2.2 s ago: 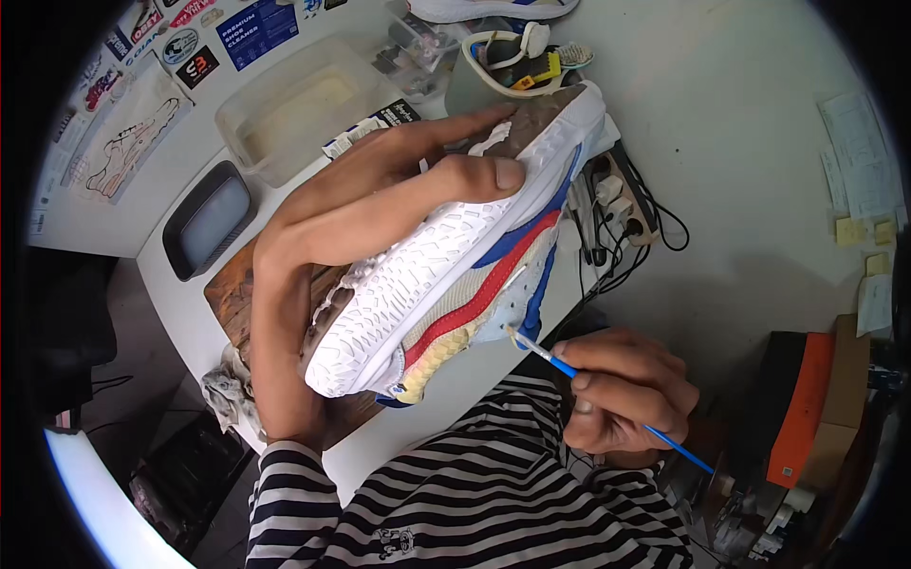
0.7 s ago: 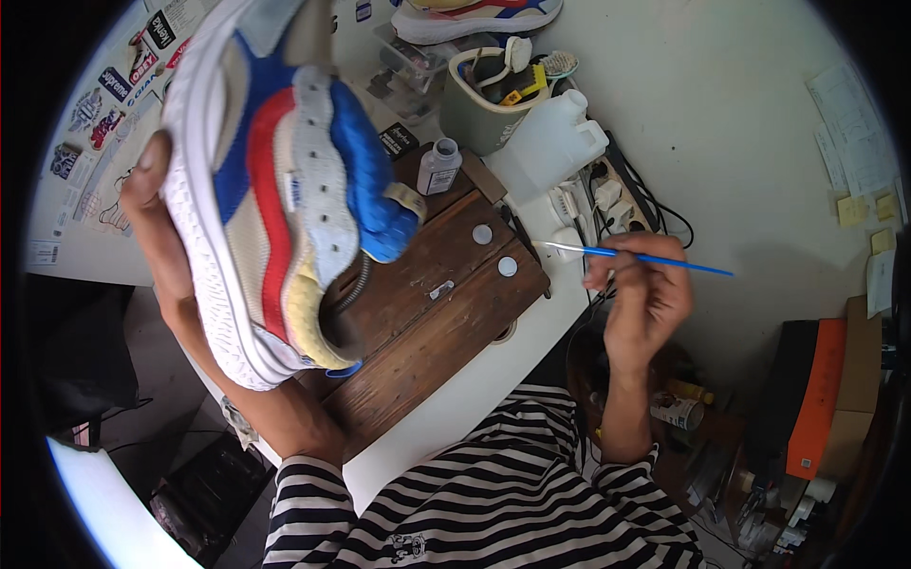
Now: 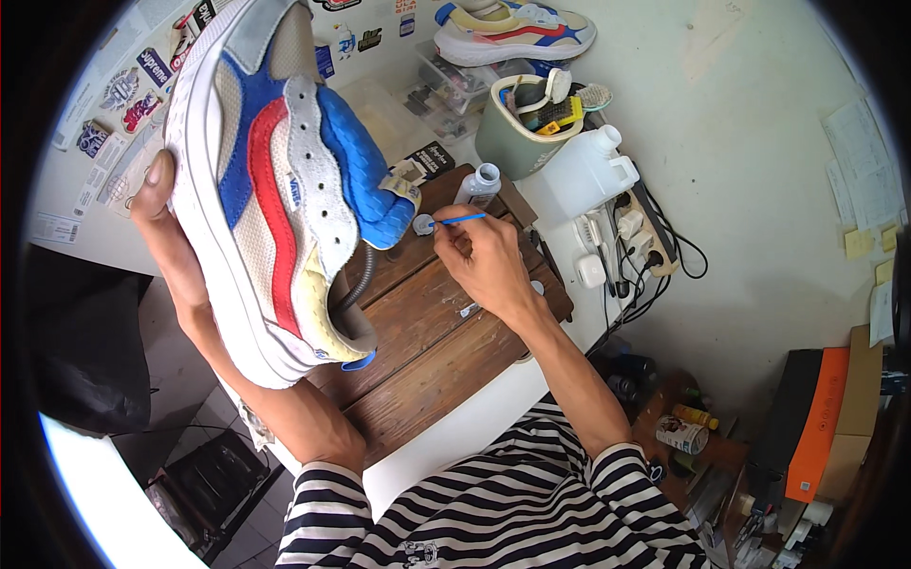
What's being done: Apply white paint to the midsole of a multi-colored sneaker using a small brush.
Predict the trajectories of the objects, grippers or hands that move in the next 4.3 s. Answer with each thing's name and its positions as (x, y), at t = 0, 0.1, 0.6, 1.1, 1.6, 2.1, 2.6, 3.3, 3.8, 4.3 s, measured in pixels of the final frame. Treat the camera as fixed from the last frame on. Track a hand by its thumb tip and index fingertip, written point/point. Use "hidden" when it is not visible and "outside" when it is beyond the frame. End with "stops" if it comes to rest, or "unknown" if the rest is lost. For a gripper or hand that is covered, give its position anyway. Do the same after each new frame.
multi-colored sneaker: (270, 199) (278, 200) (487, 267) (533, 336) stops
small blue paintbrush: (457, 219) (466, 218) (698, 291) (670, 387) (665, 397) (665, 412) (669, 408) (652, 430) (663, 422) (662, 423)
left hand: (247, 142)/(326, 117) (248, 143)/(323, 117) (476, 190)/(503, 144) (574, 286)/(580, 222) (572, 283)/(577, 220) (572, 284)/(577, 221) (569, 284)/(571, 227) (571, 281)/(577, 218) stops
right hand: (441, 233)/(441, 218) (447, 231)/(447, 216) (725, 298)/(707, 282) (648, 385)/(654, 376) (637, 393)/(646, 378) (638, 401)/(651, 389) (633, 401)/(650, 386) (626, 425)/(639, 407) (629, 406)/(649, 393) (625, 409)/(644, 397)

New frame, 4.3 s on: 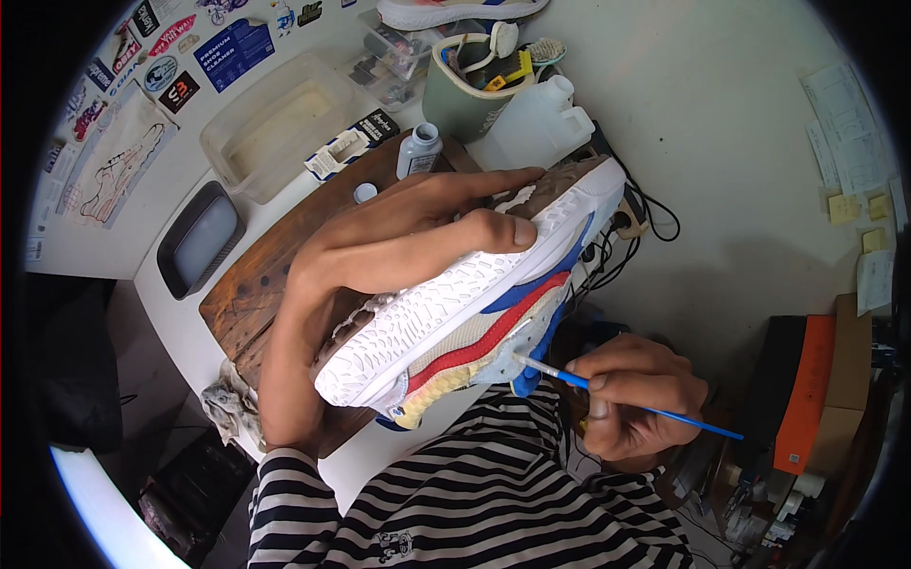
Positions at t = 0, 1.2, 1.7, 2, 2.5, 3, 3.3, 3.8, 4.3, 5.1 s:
multi-colored sneaker: (471, 300) (467, 297) (251, 171) (207, 189) (238, 175) (430, 242) (470, 282) stops
small blue paintbrush: (628, 400) (615, 400) (599, 227) (438, 188) (441, 175) (656, 284) (637, 333) (623, 338) (627, 356) (625, 372)
left hand: (510, 237)/(519, 172) (507, 236)/(516, 170) (180, 107)/(289, 80) (115, 151)/(183, 128) (184, 114)/(252, 108) (437, 170)/(460, 107) (504, 227)/(506, 163) (509, 229)/(511, 165) (490, 232)/(512, 153) (504, 227)/(513, 168)
right hand: (584, 384)/(604, 370) (567, 389)/(590, 377) (592, 239)/(589, 211) (414, 198)/(418, 185) (414, 183)/(417, 173) (671, 283)/(652, 270) (617, 328)/(621, 320) (596, 334)/(599, 325) (597, 343)/(602, 337) (582, 364)/(592, 356)

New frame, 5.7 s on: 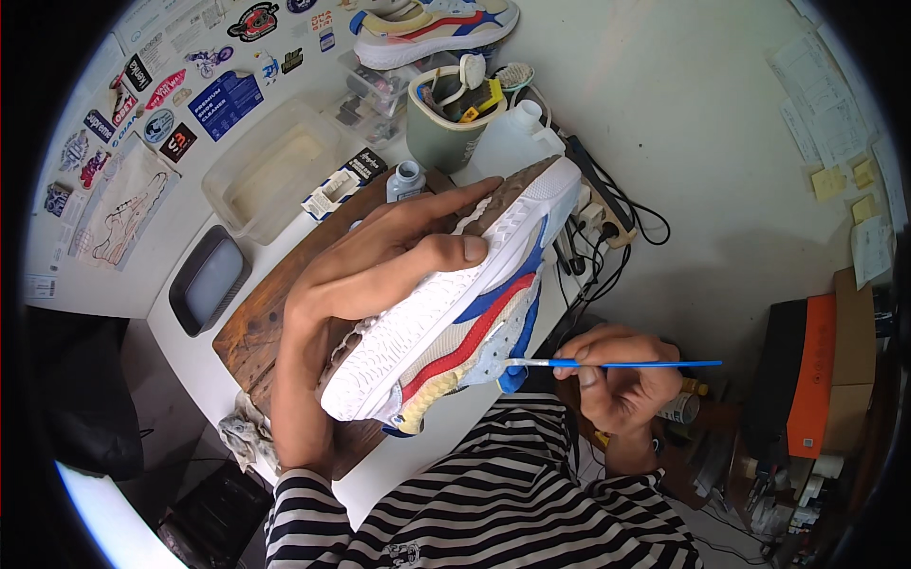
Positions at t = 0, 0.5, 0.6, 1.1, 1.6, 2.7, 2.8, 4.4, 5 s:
multi-colored sneaker: (454, 307) (453, 308) (455, 307) (454, 309) (455, 307) (201, 222) (196, 225) (470, 326) (470, 328)
small blue paintbrush: (611, 364) (619, 358) (616, 368) (613, 375) (609, 377) (506, 235) (460, 230) (636, 353) (617, 382)
left hand: (478, 253)/(488, 196) (477, 249)/(487, 196) (480, 251)/(489, 197) (475, 251)/(485, 196) (480, 254)/(487, 195) (200, 166)/(270, 125) (154, 180)/(217, 136) (492, 275)/(505, 208) (499, 265)/(505, 214)
right hand: (574, 362)/(583, 350) (582, 354)/(592, 346) (585, 368)/(590, 358) (571, 362)/(588, 353) (570, 370)/(582, 358) (490, 245)/(496, 229) (438, 238)/(441, 224) (619, 353)/(631, 343) (592, 377)/(607, 359)

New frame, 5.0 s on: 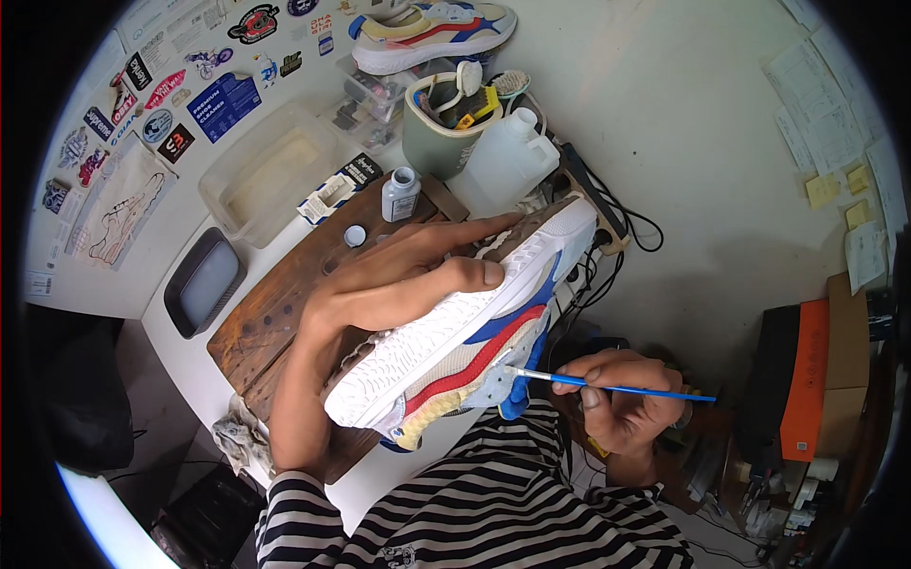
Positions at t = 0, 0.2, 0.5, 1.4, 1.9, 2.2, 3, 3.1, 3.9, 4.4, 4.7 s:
multi-colored sneaker: (464, 333) (464, 332) (465, 331) (464, 331) (463, 329) (461, 330) (460, 329) (463, 329) (462, 328) (363, 245) (215, 217)
small blue paintbrush: (609, 387) (619, 394) (617, 396) (606, 414) (604, 413) (608, 399) (614, 393) (615, 410) (593, 419) (659, 321) (494, 239)
left hand: (493, 271)/(500, 220) (493, 270)/(500, 221) (492, 271)/(500, 223) (492, 271)/(498, 223) (492, 269)/(497, 222) (490, 269)/(498, 222) (490, 268)/(498, 224) (492, 269)/(499, 224) (491, 266)/(499, 225) (321, 195)/(391, 162) (115, 207)/(167, 153)
right hand: (584, 382)/(600, 365) (583, 387)/(601, 373) (577, 391)/(598, 377) (576, 398)/(590, 389) (575, 398)/(591, 386) (573, 395)/(590, 383) (580, 392)/(598, 380) (581, 395)/(599, 384) (562, 404)/(581, 394) (648, 326)/(660, 309) (467, 247)/(467, 232)

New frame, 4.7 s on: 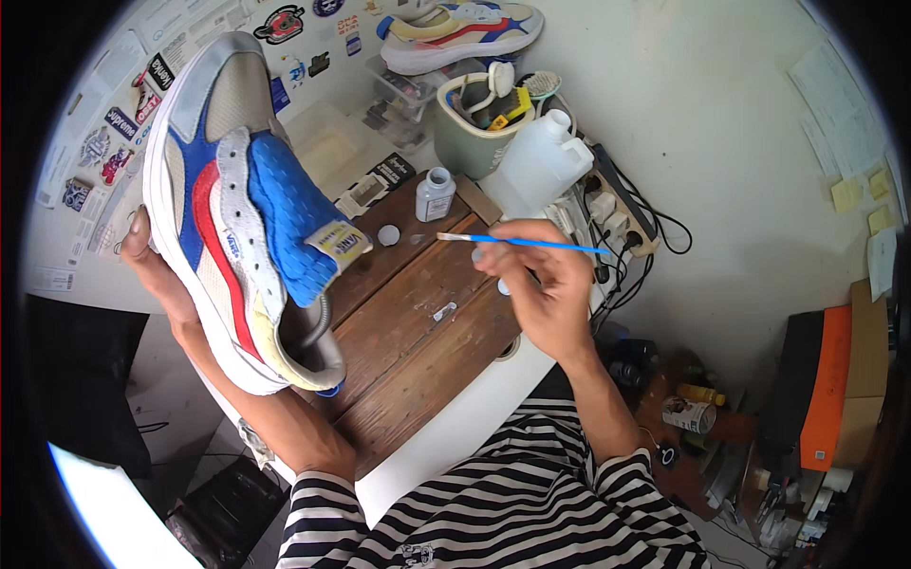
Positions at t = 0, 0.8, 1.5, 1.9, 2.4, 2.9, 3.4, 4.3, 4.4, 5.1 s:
multi-colored sneaker: (239, 220) (275, 217) (496, 335) stops
small blue paintbrush: (524, 242) (495, 223) (658, 378) (652, 377) (646, 397) (644, 400) (632, 420) (641, 425) (637, 421) (639, 428)
left hand: (136, 212)/(188, 157) (153, 204)/(219, 160) (504, 276)/(536, 222) stops
right hand: (497, 250)/(497, 235) (480, 233)/(481, 213) (639, 380)/(650, 365) (622, 378)/(631, 366) (609, 392)/(627, 377) (602, 398)/(622, 384) (597, 410)/(615, 400) (603, 413)/(623, 403) (600, 412)/(619, 403) (603, 419)/(620, 407)

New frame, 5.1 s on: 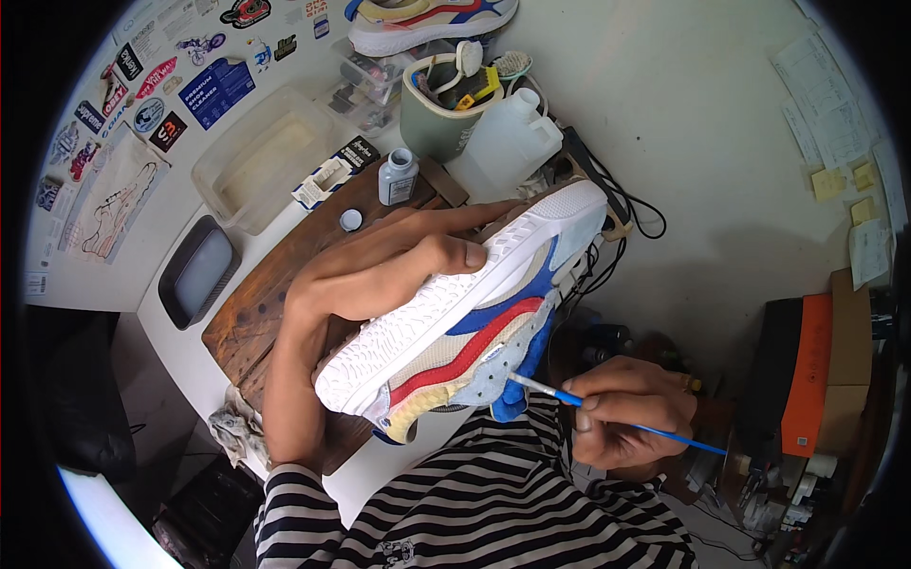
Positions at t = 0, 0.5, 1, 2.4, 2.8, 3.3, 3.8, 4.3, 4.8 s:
small blue paintbrush: (618, 417) (620, 409) (627, 397) (631, 386) (626, 402) (628, 401) (619, 403) (603, 420) (594, 430)
right hand: (579, 407)/(597, 394) (575, 401)/(597, 388) (581, 393)/(604, 379) (592, 388)/(617, 372) (588, 388)/(614, 379) (586, 394)/(608, 381) (575, 395)/(594, 387) (562, 407)/(579, 397) (554, 406)/(570, 399)

